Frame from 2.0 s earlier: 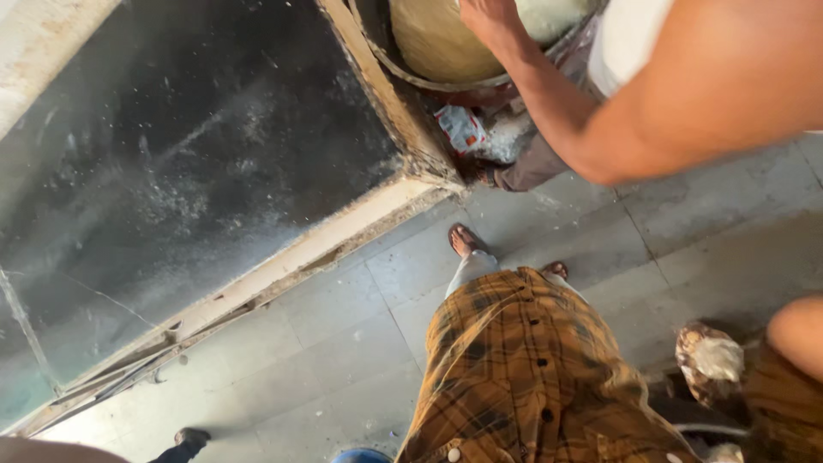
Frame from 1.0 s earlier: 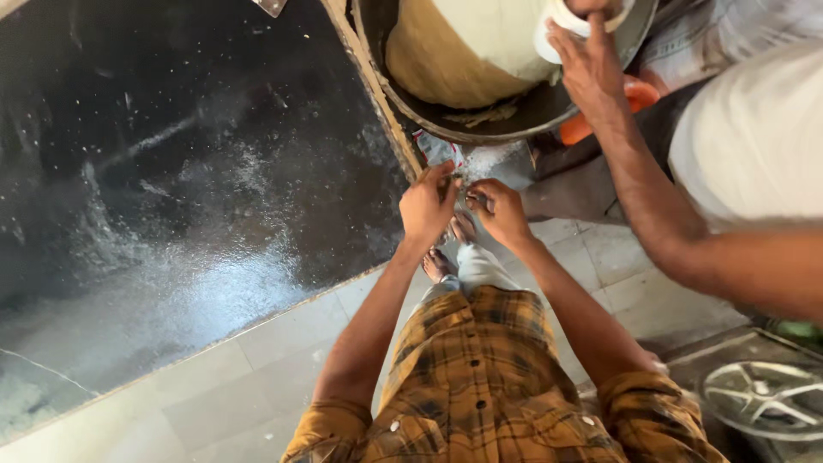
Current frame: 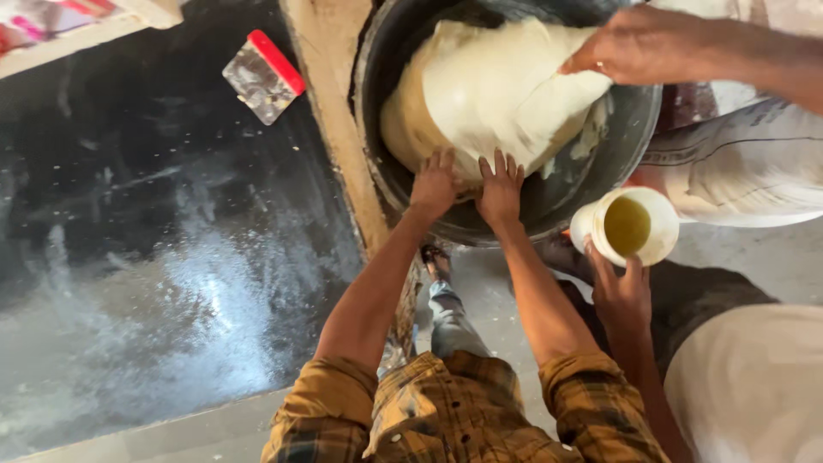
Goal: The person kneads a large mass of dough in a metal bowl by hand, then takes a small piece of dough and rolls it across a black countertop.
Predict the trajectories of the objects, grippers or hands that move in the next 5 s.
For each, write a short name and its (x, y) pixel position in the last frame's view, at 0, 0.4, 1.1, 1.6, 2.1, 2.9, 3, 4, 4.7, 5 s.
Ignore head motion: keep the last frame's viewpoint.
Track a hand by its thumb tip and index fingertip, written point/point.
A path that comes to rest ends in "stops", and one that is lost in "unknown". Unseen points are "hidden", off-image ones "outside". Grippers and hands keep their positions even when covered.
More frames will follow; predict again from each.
large mass of pale dough: (489, 96) (497, 95) (501, 93) (506, 94) (500, 86) (482, 103) (490, 104) (492, 116) (489, 106) (477, 116)
left hand: (461, 182)/(452, 147) (476, 198)/(473, 156) (482, 161)/(472, 115) (481, 142)/(467, 109) (449, 110)/(435, 91) (476, 166)/(458, 140) (477, 164)/(456, 140) (473, 166)/(455, 142) (460, 160)/(445, 138) (468, 180)/(442, 162)
right hand: (477, 190)/(482, 157) (494, 188)/(493, 153) (483, 138)/(493, 101) (479, 130)/(484, 102) (465, 133)/(464, 107) (483, 177)/(478, 146) (477, 165)/(471, 137) (482, 167)/(472, 140) (465, 170)/(460, 144) (473, 185)/(461, 159)

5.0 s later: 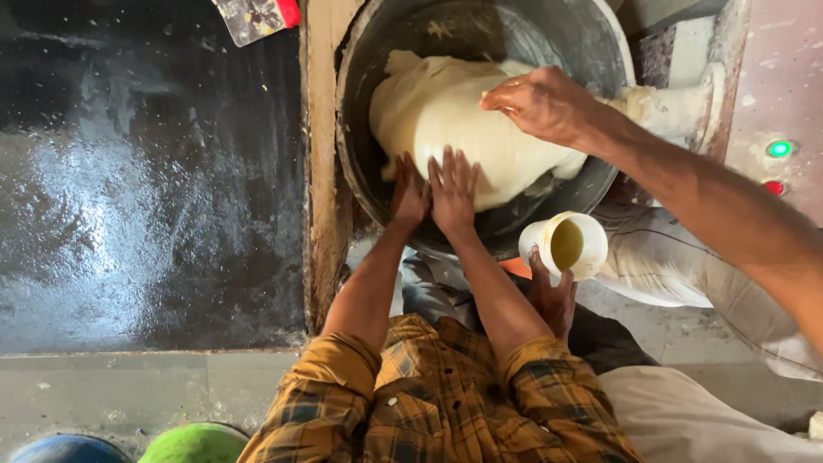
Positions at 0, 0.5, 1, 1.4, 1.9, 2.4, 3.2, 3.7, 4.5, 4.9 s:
large mass of pale dough: (465, 126) (481, 116) (466, 118) (474, 115) (483, 121) (485, 121) (479, 114) (488, 120) stops
left hand: (432, 183)/(413, 155) (430, 175)/(413, 150) (432, 174)/(417, 152) (430, 170)/(413, 150) (428, 174)/(414, 156) (424, 168)/(410, 152) (426, 178)/(419, 170) (428, 169)/(414, 157) (438, 171)/(415, 145) (439, 176)/(422, 149)
right hand: (437, 190)/(435, 160) (436, 180)/(438, 156) (443, 192)/(440, 166) (435, 200)/(439, 172) (435, 214)/(439, 180) (434, 205)/(435, 177) (437, 188)/(436, 167) (438, 199)/(433, 169) (438, 201)/(443, 172) (440, 214)/(448, 177)

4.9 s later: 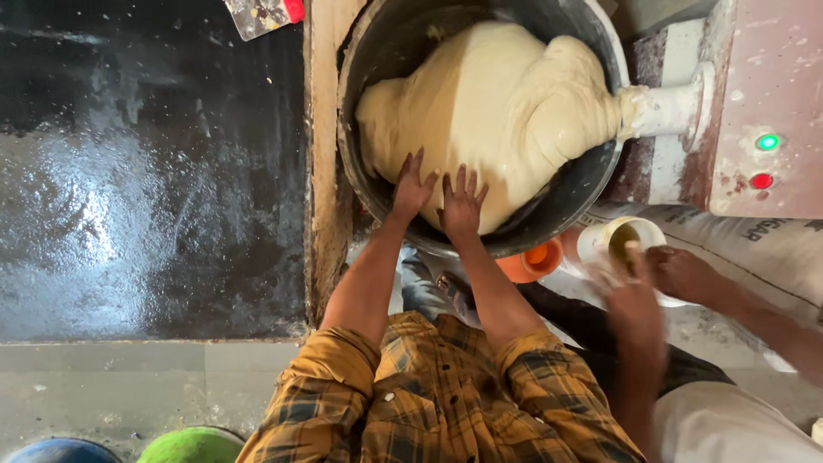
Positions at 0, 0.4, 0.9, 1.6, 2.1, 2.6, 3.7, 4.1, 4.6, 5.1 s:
small piece of pale dough: hidden hidden hidden hidden hidden hidden hidden (471, 194) (426, 139) (266, 187)
left hand: (437, 173)/(420, 148) (435, 152)/(416, 124) (441, 171)/(425, 143) (438, 167)/(422, 139) (439, 176)/(425, 149) (441, 182)/(429, 157) (445, 183)/(440, 175) (461, 192)/(467, 181) (430, 142)/(420, 141) (267, 204)/(254, 189)
right hand: (438, 211)/(446, 175) (435, 194)/(447, 158) (439, 195)/(449, 161) (431, 206)/(441, 169) (439, 212)/(446, 178) (436, 206)/(440, 180) (480, 202)/(482, 203) (491, 198)/(482, 187) (442, 141)/(440, 125) (273, 176)/(278, 170)

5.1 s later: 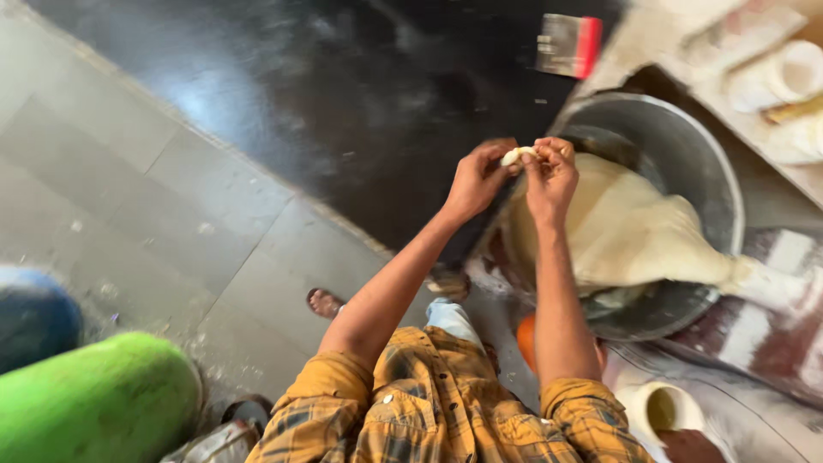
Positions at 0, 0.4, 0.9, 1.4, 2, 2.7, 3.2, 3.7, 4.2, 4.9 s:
small piece of pale dough: (518, 157) (268, 127) outside outside outside outside outside outside outside outside
left hand: (514, 168)/(513, 153) (266, 122)/(267, 108) outside outside outside outside outside outside outside outside
right hand: (526, 153)/(533, 151) (266, 113)/(263, 106) outside outside outside outside outside outside outside outside

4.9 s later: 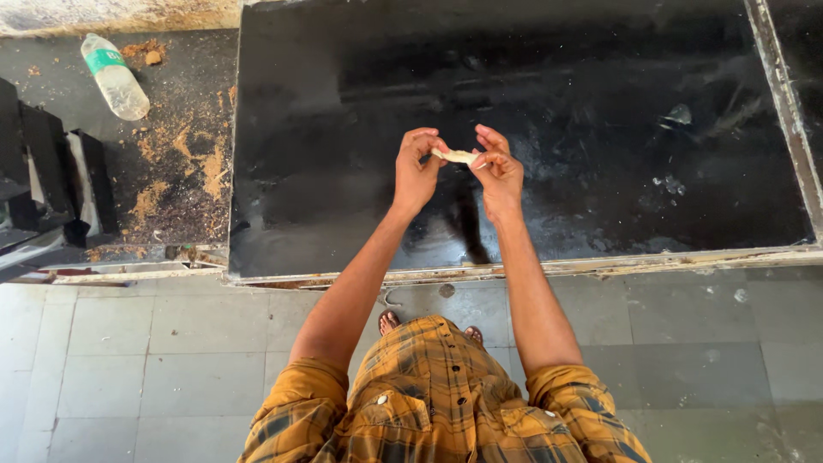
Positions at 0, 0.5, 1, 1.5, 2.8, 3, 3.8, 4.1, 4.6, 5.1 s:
small piece of pale dough: (457, 156) (460, 147) (460, 158) (462, 157) (417, 164) (409, 155) (410, 153) (407, 148) (433, 159) (497, 149)
left hand: (440, 152)/(444, 148) (445, 154)/(447, 152) (454, 161)/(452, 144) (442, 146)/(449, 151) (396, 148)/(405, 143) (405, 156)/(403, 138) (411, 148)/(414, 145) (405, 142)/(412, 138) (429, 170)/(426, 157) (492, 141)/(498, 138)
right hand: (469, 165)/(477, 165) (489, 159)/(489, 141) (471, 156)/(480, 139) (482, 153)/(487, 146) (442, 151)/(438, 148) (426, 155)/(431, 144) (419, 148)/(418, 140) (405, 157)/(406, 146) (441, 149)/(446, 141) (493, 169)/(494, 145)

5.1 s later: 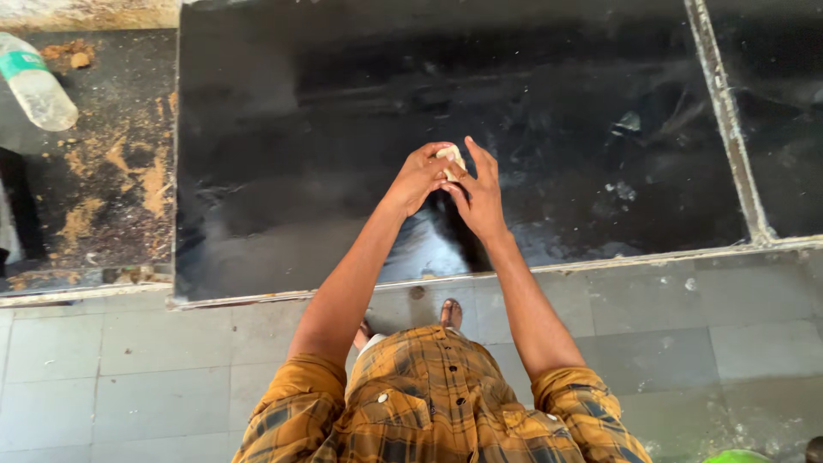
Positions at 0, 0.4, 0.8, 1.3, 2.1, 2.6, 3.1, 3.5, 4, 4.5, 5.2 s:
small piece of pale dough: (451, 161) (490, 159) (490, 152) (468, 157) (405, 150) (407, 152) (453, 165) (452, 181) (441, 178) (449, 192) (519, 218)
left hand: (447, 152)/(453, 148) (488, 161)/(494, 148) (495, 150)/(497, 139) (466, 158)/(465, 151) (401, 146)/(407, 139) (408, 153)/(415, 142) (454, 171)/(451, 159) (454, 180)/(459, 172) (440, 176)/(444, 167) (452, 199)/(453, 181) (515, 215)/(522, 200)
right hand: (448, 182)/(447, 159) (494, 155)/(501, 148) (514, 133)/(500, 133) (477, 151)/(475, 146) (410, 148)/(408, 133) (413, 149)/(415, 140) (462, 163)/(461, 159) (460, 180)/(459, 172) (443, 187)/(453, 168) (460, 190)/(460, 184) (531, 216)/(528, 209)

